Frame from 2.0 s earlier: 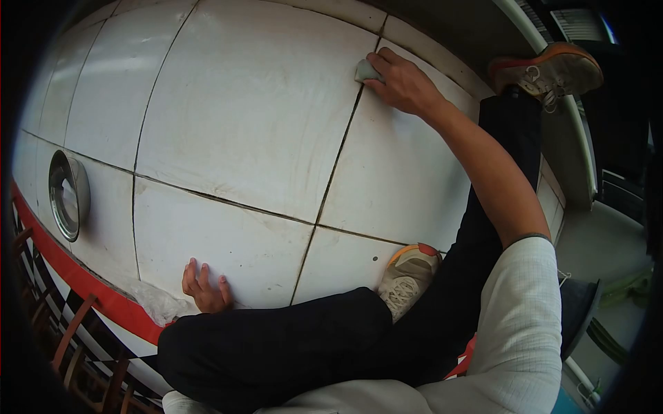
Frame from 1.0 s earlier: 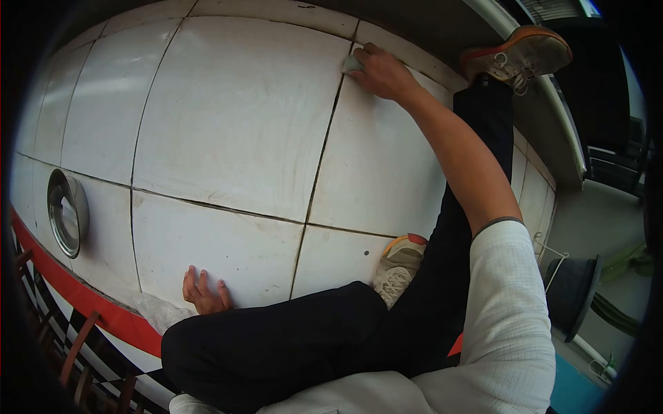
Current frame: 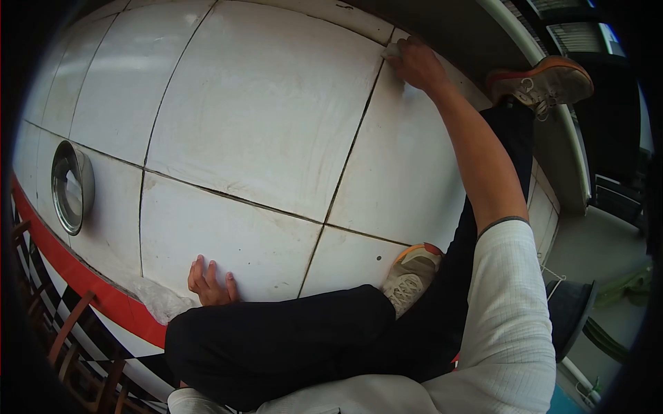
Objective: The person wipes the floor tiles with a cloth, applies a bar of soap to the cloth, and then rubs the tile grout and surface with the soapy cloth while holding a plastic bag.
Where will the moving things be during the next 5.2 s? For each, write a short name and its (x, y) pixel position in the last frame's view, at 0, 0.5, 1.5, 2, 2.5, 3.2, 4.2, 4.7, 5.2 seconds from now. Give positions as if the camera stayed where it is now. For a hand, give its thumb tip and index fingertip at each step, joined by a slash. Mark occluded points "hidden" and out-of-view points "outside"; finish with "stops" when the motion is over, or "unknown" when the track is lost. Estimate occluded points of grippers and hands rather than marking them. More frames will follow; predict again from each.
pale green cloth wrapped around a soap bar: (393, 51) (393, 54) (376, 44) (372, 44) (366, 52) (354, 78) (338, 71) (326, 73) (326, 68)
right hand: (388, 60)/(401, 50) (388, 58)/(402, 51) (373, 51)/(385, 41) (368, 53)/(381, 41) (365, 60)/(373, 44) (354, 87)/(361, 65) (335, 81)/(346, 60) (325, 79)/(337, 58) (322, 74)/(333, 53)

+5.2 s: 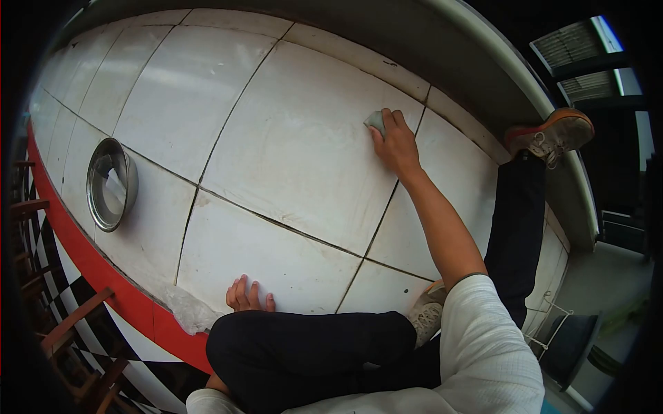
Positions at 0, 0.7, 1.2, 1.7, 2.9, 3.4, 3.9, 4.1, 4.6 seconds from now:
pale green cloth wrapped around a soap bar: (376, 122) (366, 75) (350, 80) (277, 36) (275, 51) (280, 37) (281, 36) (288, 36) (272, 47)
right hand: (373, 127)/(383, 109) (361, 85)/(373, 72) (345, 87)/(357, 73) (271, 43)/(282, 33) (271, 56)/(280, 43) (276, 44)/(284, 34) (279, 42)/(286, 36) (283, 38)/(290, 39) (276, 53)/(283, 41)

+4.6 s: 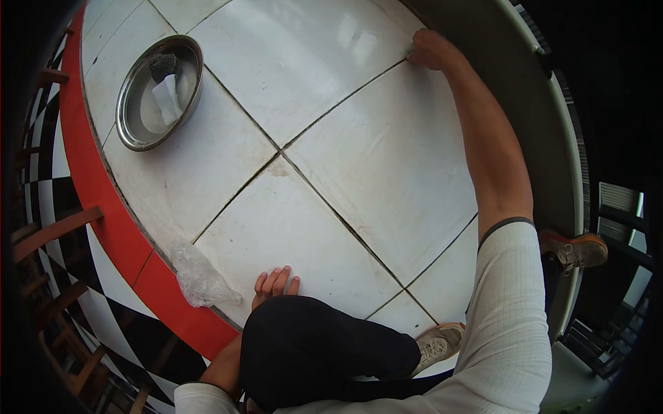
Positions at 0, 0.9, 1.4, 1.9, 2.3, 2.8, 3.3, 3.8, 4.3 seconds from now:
pale green cloth wrapped around a soap bar: (411, 51) (398, 57) (369, 70) (294, 133) (390, 238) (456, 372) (449, 380) (446, 224) (458, 184)
right hand: (413, 59)/(424, 52) (395, 65)/(408, 57) (375, 76)/(383, 72) (303, 136)/(307, 135) (402, 220)/(380, 215) (474, 379)/(456, 348) (473, 393)/(441, 347) (445, 231)/(458, 211) (450, 193)/(464, 185)

